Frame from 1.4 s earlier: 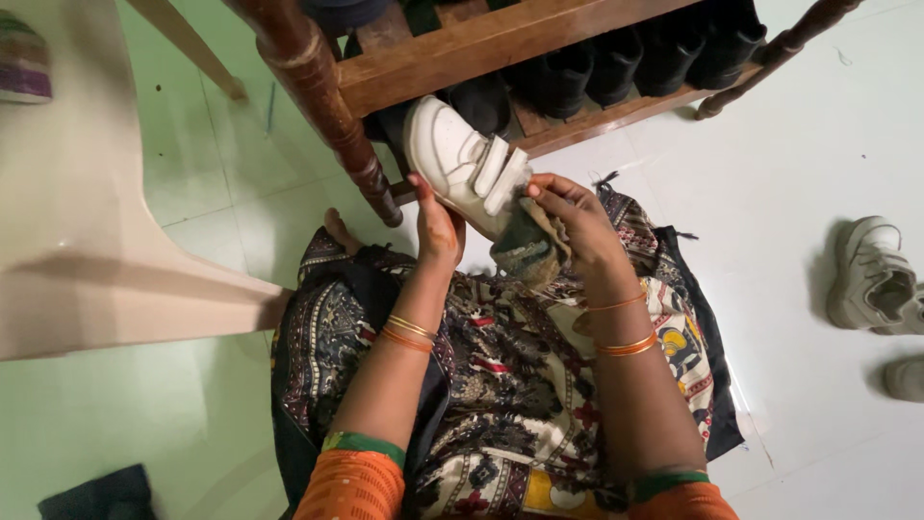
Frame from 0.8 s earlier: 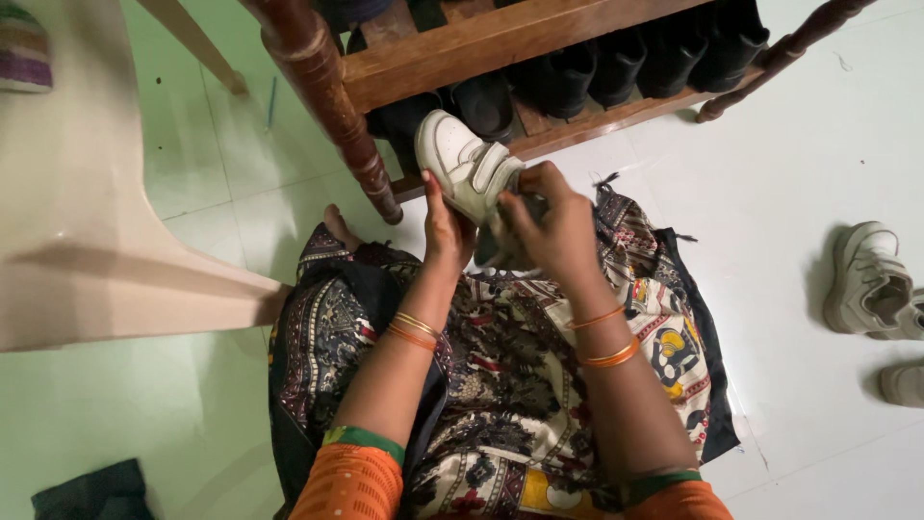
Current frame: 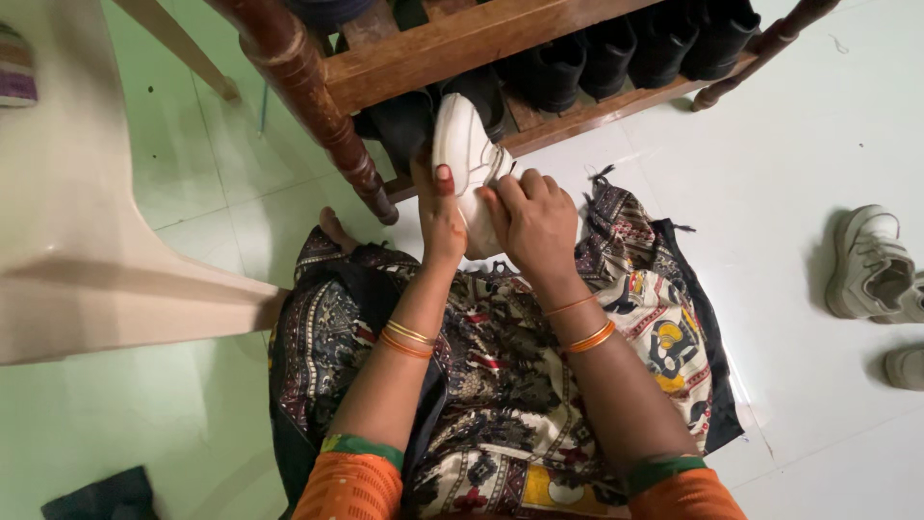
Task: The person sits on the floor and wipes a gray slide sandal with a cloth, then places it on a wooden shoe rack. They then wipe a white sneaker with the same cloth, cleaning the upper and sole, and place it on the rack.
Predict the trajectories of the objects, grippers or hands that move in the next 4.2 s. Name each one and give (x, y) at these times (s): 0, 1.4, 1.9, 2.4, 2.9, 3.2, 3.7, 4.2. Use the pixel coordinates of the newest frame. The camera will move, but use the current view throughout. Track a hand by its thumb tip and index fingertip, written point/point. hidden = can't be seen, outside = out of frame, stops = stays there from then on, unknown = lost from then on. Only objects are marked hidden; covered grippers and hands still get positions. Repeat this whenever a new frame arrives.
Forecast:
white sneaker with velcro straps: (472, 170) (530, 219) (499, 200) (487, 209) (484, 219) (503, 213) (525, 183) (497, 176)
gray-green cleaning cloth: hidden (569, 238) (640, 179) (517, 189) (499, 181) (535, 171) (594, 150) (536, 174)
left hand: (436, 174)/(430, 140) (519, 234)/(514, 193) (512, 223)/(511, 176) (502, 217)/(475, 169) (502, 222)/(460, 176) (511, 228)/(464, 171) (515, 226)/(508, 169) (499, 214)/(473, 157)
right hand: (480, 194)/(503, 196) (600, 162)/(578, 172) (702, 142)/(672, 149) (522, 190)/(525, 168) (494, 191)/(490, 174) (530, 168)/(534, 157) (601, 148)/(592, 139) (565, 179)/(549, 156)

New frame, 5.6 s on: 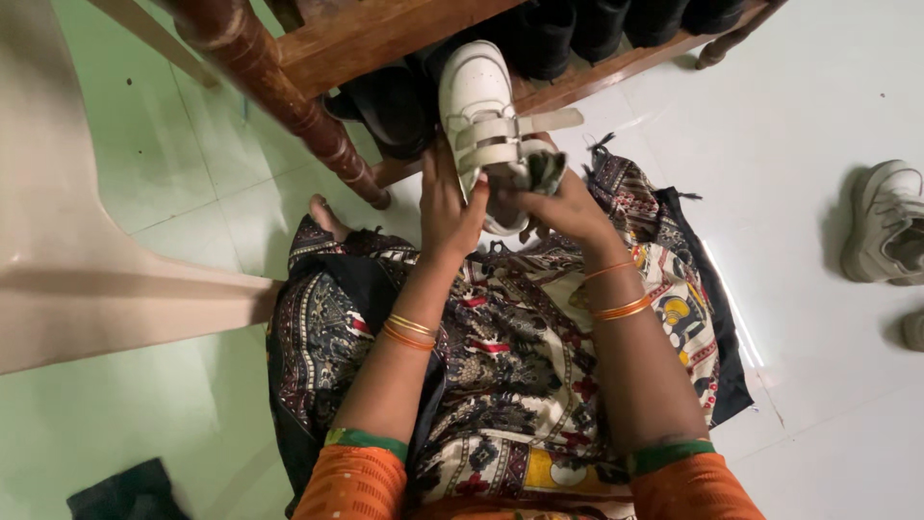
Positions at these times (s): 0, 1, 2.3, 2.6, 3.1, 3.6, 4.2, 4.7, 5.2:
white sneaker with velcro straps: (485, 137) (495, 155) (490, 165) (477, 149) (475, 159) (480, 172) (486, 168) (506, 167) (477, 161)
gray-green cleaning cloth: (543, 173) (562, 148) (574, 149) (484, 173) (513, 187) (515, 175) (553, 167) (565, 137) (572, 135)
left hand: (481, 176)/(442, 124) (414, 159)/(442, 158) (441, 154)/(446, 144) (438, 158)/(452, 140) (438, 159)/(440, 142) (464, 162)/(458, 161) (455, 179)/(477, 164) (524, 203)/(482, 140) (483, 184)/(435, 135)
right hand: (510, 199)/(519, 134) (545, 172)/(536, 135) (547, 165)/(559, 128) (461, 181)/(480, 118) (512, 185)/(512, 188) (525, 185)/(504, 149) (519, 169)/(526, 157) (555, 139)/(540, 133) (544, 147)/(541, 146)

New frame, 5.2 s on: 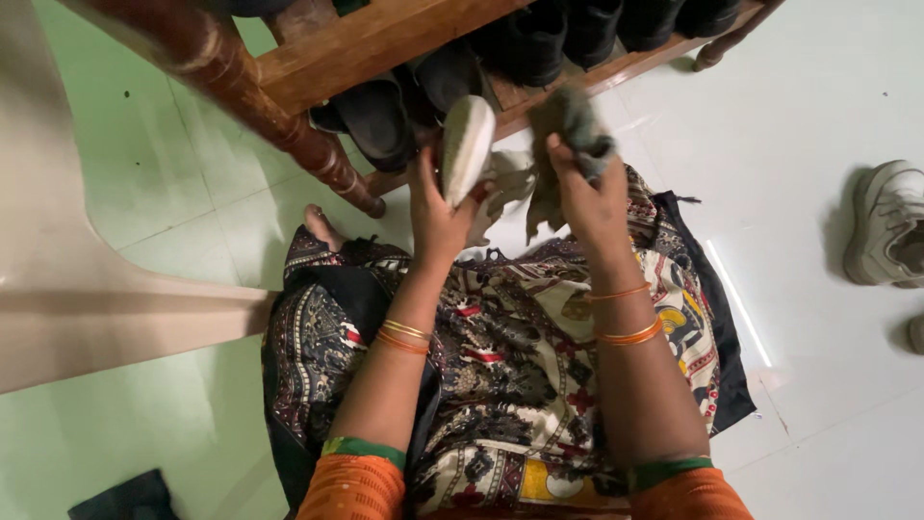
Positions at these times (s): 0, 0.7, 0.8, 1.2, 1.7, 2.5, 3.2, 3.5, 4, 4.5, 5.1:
white sneaker with velcro straps: (474, 166) (483, 180) (480, 181) (455, 168) (461, 170) (477, 174) (471, 165) (475, 167) (470, 167) (510, 180) (520, 209)
gray-green cleaning cloth: (566, 142) (603, 139) (567, 156) (602, 150) (580, 143) (573, 155) stops
left hand: (480, 189)/(431, 141) (479, 191)/(460, 137) (472, 190)/(453, 135) (447, 182)/(428, 134) (435, 177)/(433, 149) (435, 161)/(469, 153) (446, 165)/(436, 147) (453, 166)/(437, 145) (442, 165)/(430, 146) (483, 171)/(455, 145) (502, 195)/(509, 189)
right hand: (540, 153)/(537, 151) (600, 126)/(582, 127) (542, 165)/(538, 157) (569, 162)/(568, 163) (567, 149)/(558, 134) (539, 178)/(534, 144) (494, 197)/(501, 123) (529, 160)/(524, 146) (500, 180)/(508, 153) (563, 141)/(555, 139) (568, 162)/(543, 156)

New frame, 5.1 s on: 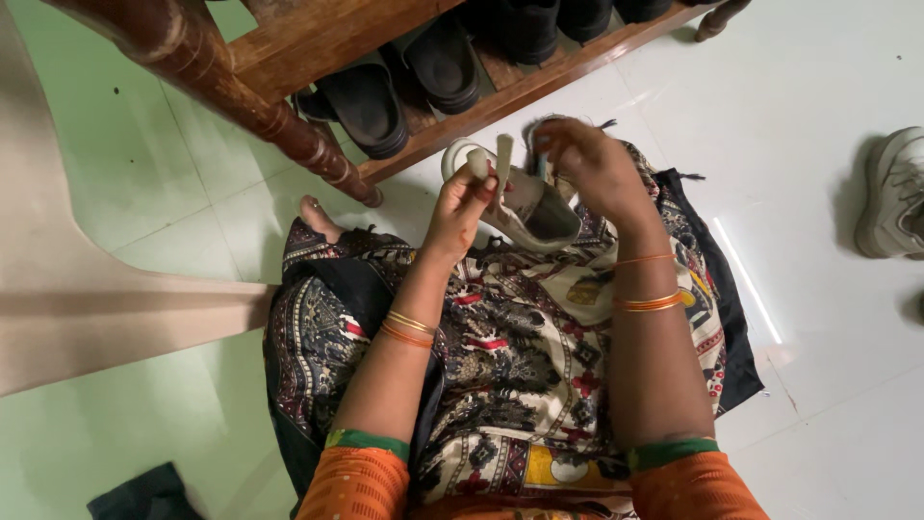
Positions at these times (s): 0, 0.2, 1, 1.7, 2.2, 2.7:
white sneaker with velcro straps: (514, 198) (509, 200) (517, 199) (515, 211) (515, 211) (497, 190)
left hand: (495, 183)/(503, 177) (487, 181)/(497, 177) (511, 186)/(513, 192) (502, 183)/(503, 192) stops
right hand: (561, 148)/(536, 143) (534, 196)/(524, 166) (536, 172)/(533, 163) (530, 191)/(532, 183) (533, 188)/(537, 178) (521, 172)/(528, 164)

